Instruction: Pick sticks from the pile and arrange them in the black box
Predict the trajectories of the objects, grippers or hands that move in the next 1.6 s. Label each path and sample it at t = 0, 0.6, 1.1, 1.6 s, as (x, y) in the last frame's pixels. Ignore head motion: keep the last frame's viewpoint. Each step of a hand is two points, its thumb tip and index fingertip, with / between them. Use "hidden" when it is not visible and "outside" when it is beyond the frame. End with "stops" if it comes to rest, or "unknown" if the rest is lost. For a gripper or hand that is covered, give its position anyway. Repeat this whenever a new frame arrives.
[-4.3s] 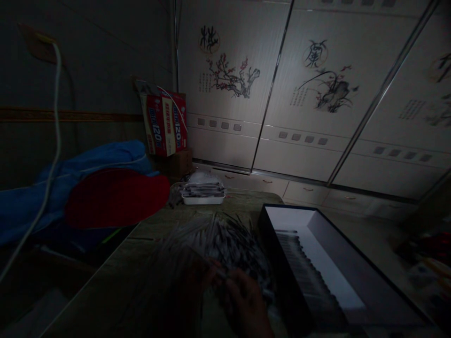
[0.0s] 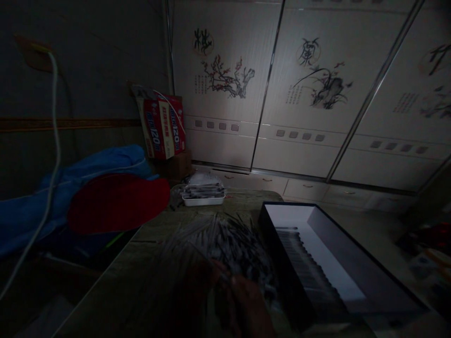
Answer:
thin stick in clear sleeve: (213, 265) (223, 268) (265, 239) hidden
right hand: (230, 277)/(220, 298) (225, 281)/(222, 272) (255, 270)/(248, 265) unknown

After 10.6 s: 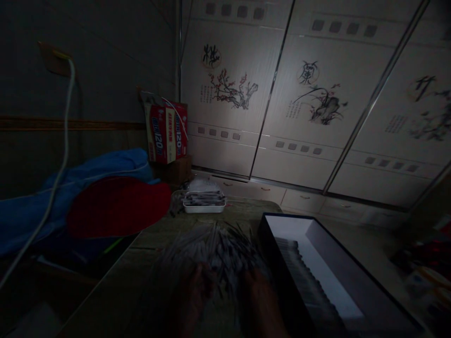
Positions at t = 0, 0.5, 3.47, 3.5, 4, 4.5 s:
thin stick in clear sleeve: hidden hidden (213, 277) (213, 277) (213, 278) (221, 281)
right hand: (252, 291)/(241, 278) (247, 280)/(243, 277) (234, 306)/(230, 292) (234, 305)/(231, 291) (235, 304)/(233, 291) (234, 303)/(233, 280)

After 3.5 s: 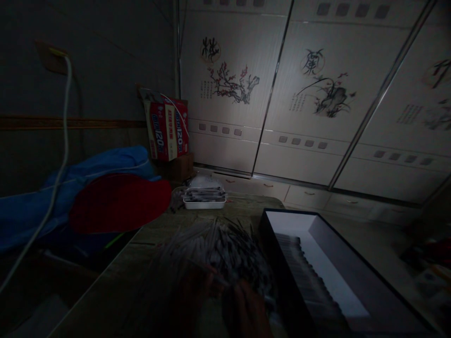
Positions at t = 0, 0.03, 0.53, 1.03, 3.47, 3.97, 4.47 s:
thin stick in clear sleeve: (211, 272) (211, 272) (211, 273) (218, 277) (219, 278) (247, 262) (275, 246)
right hand: (231, 302)/(229, 288) (231, 301)/(229, 286) (232, 300)/(231, 287) (231, 299)/(230, 276) (226, 300)/(227, 304) unknown

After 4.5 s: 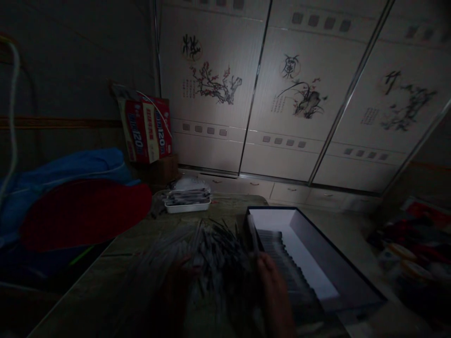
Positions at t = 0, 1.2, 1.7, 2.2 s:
thin stick in clear sleeve: (255, 244) (267, 222) (268, 230) hidden
left hand: (191, 268)/(188, 260) (190, 278)/(193, 267) (190, 273)/(194, 264) (180, 266)/(183, 258)
right hand: (257, 259)/(247, 259) (268, 228)/(269, 222) (271, 232)/(273, 227) (261, 236)/(255, 232)

